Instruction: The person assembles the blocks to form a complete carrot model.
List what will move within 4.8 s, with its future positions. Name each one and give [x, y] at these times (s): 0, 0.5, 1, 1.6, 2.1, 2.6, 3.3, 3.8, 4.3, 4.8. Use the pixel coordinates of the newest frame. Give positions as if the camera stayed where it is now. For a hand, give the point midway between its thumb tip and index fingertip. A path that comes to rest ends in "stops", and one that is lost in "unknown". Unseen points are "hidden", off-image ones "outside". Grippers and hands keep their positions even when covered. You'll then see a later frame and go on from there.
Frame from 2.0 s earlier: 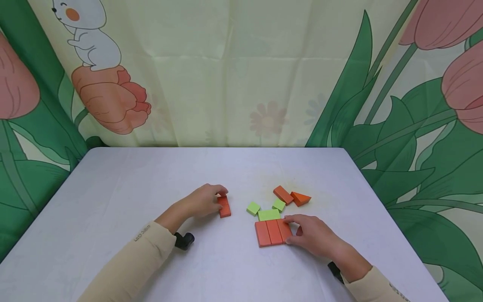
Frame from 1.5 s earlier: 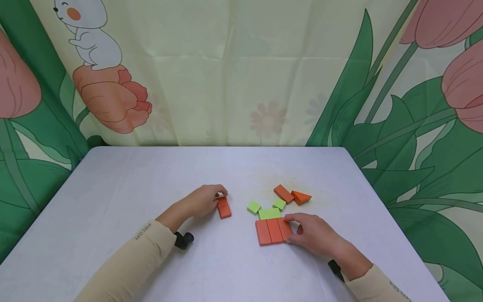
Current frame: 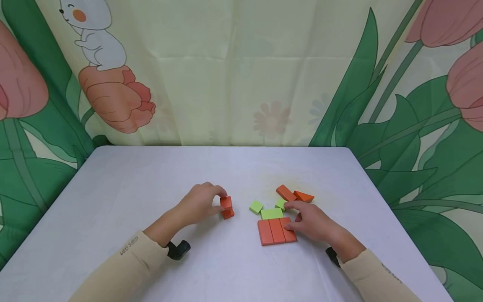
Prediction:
small red-orange square block: [226, 202] [254, 232] [278, 246] [286, 249] stops
left hand: [226, 205] [255, 234] [279, 249] [287, 253] [288, 248] [288, 247] [288, 246] [268, 229] [230, 213] [227, 214]

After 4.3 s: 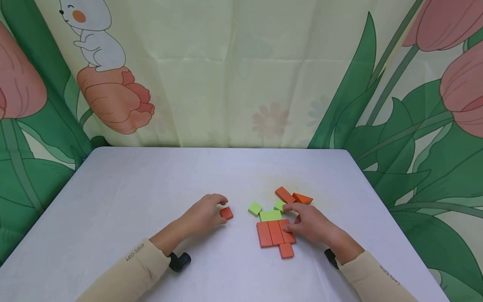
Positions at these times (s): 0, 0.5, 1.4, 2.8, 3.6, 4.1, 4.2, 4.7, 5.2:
small red-orange square block: [226, 213] [227, 213] [255, 237] [275, 251] stops
left hand: [229, 214] [226, 214] [254, 237] [274, 254] [274, 249] [265, 221] stops
right hand: [286, 220] [286, 220] [286, 220] [286, 220] [286, 220] [286, 220] [286, 220] [287, 213] [295, 197]

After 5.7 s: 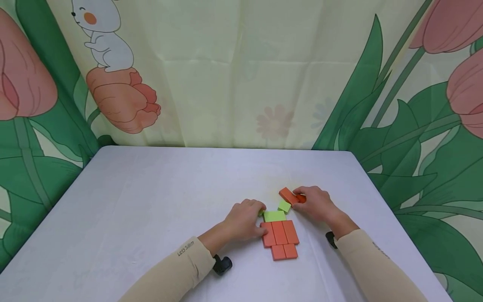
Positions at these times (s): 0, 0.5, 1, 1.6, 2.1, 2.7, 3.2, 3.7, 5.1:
red-orange rectangular block: [289, 196] [288, 195] [288, 193] [292, 195] [294, 220] [288, 251] [289, 262] stops
right hand: [295, 200] [296, 198] [297, 196] [303, 199] [305, 224] [300, 253] [299, 264] [300, 268] [288, 262]

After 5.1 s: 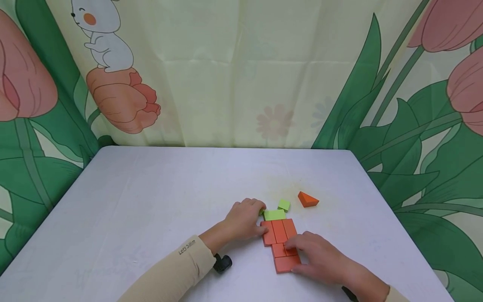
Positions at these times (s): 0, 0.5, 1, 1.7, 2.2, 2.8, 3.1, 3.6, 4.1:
orange triangular block: [307, 200] [307, 200] [307, 200] [306, 200] [304, 203] [300, 223] [298, 232] [294, 251] [291, 271]
right hand: [288, 261] [299, 232] [311, 204] [308, 199] [308, 202] [305, 222] [304, 233] [297, 253] [292, 276]

